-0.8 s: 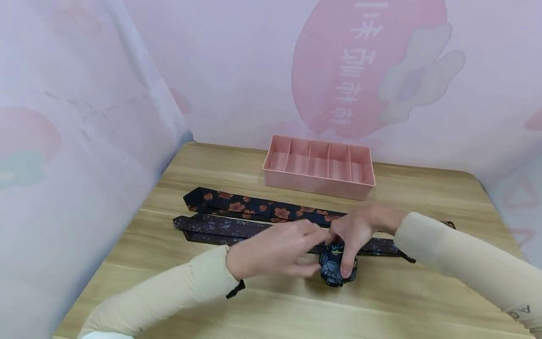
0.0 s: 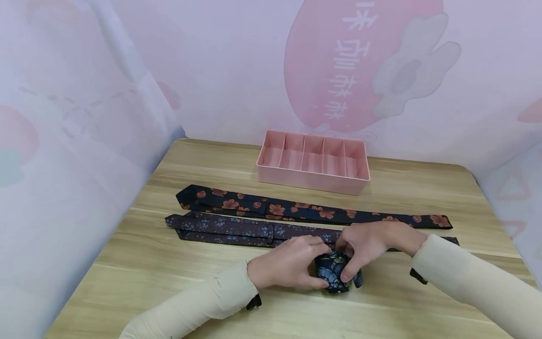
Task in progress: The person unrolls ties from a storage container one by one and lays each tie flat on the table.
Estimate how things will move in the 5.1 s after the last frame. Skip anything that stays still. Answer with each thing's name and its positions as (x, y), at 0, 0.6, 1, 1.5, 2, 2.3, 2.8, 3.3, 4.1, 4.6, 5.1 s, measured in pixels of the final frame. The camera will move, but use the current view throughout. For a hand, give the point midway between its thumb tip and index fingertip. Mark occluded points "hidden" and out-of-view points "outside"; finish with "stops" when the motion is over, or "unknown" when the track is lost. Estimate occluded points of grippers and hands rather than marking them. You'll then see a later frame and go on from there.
navy tie with blue and yellow pattern: (336, 272) (337, 272) (340, 273) (329, 271) (314, 271) (343, 273) (322, 271) (320, 271) (314, 269) (320, 270) (313, 269)
left hand: (323, 268) (318, 264) (331, 273) (317, 270) (283, 260) (316, 277) (281, 270) (265, 269) (236, 260) (257, 261) (218, 255)
right hand: (333, 269) (357, 265) (365, 266) (357, 271) (368, 280) (370, 278) (372, 276) (383, 278) (393, 277) (397, 276) (402, 278)

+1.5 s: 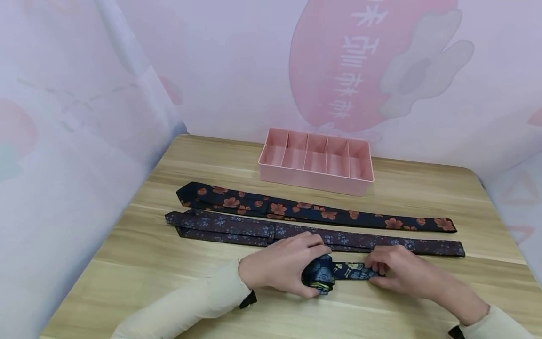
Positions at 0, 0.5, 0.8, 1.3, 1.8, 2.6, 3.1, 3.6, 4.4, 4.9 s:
navy tie with blue and yellow pattern: (330, 273) (315, 273) (345, 275) (323, 273) (321, 273) (315, 271) (321, 272) (314, 271) (323, 272) (312, 272)
left hand: (318, 272) (284, 261) (317, 279) (281, 271) (265, 269) (236, 260) (257, 261) (218, 255) (238, 257) (195, 245)
right hand: (359, 274) (370, 283) (371, 281) (374, 280) (385, 282) (395, 280) (400, 280) (404, 282) (414, 281) (419, 280)

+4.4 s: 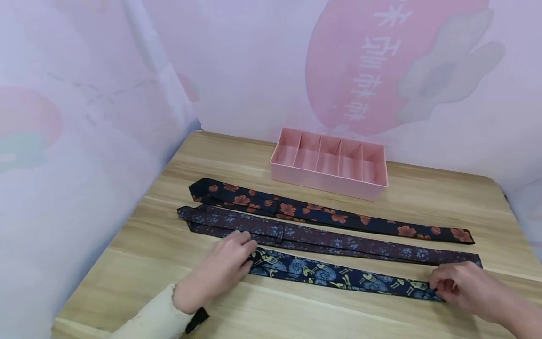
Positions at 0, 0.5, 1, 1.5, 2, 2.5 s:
navy tie with blue and yellow pattern: (330, 276) (319, 275) (324, 276) (323, 276) (323, 276) (318, 275)
left hand: (246, 255) (204, 240) (211, 247) (197, 242) (196, 244) (174, 243)
right hand: (426, 292) (432, 291) (440, 290) (453, 288) (464, 289) (466, 289)

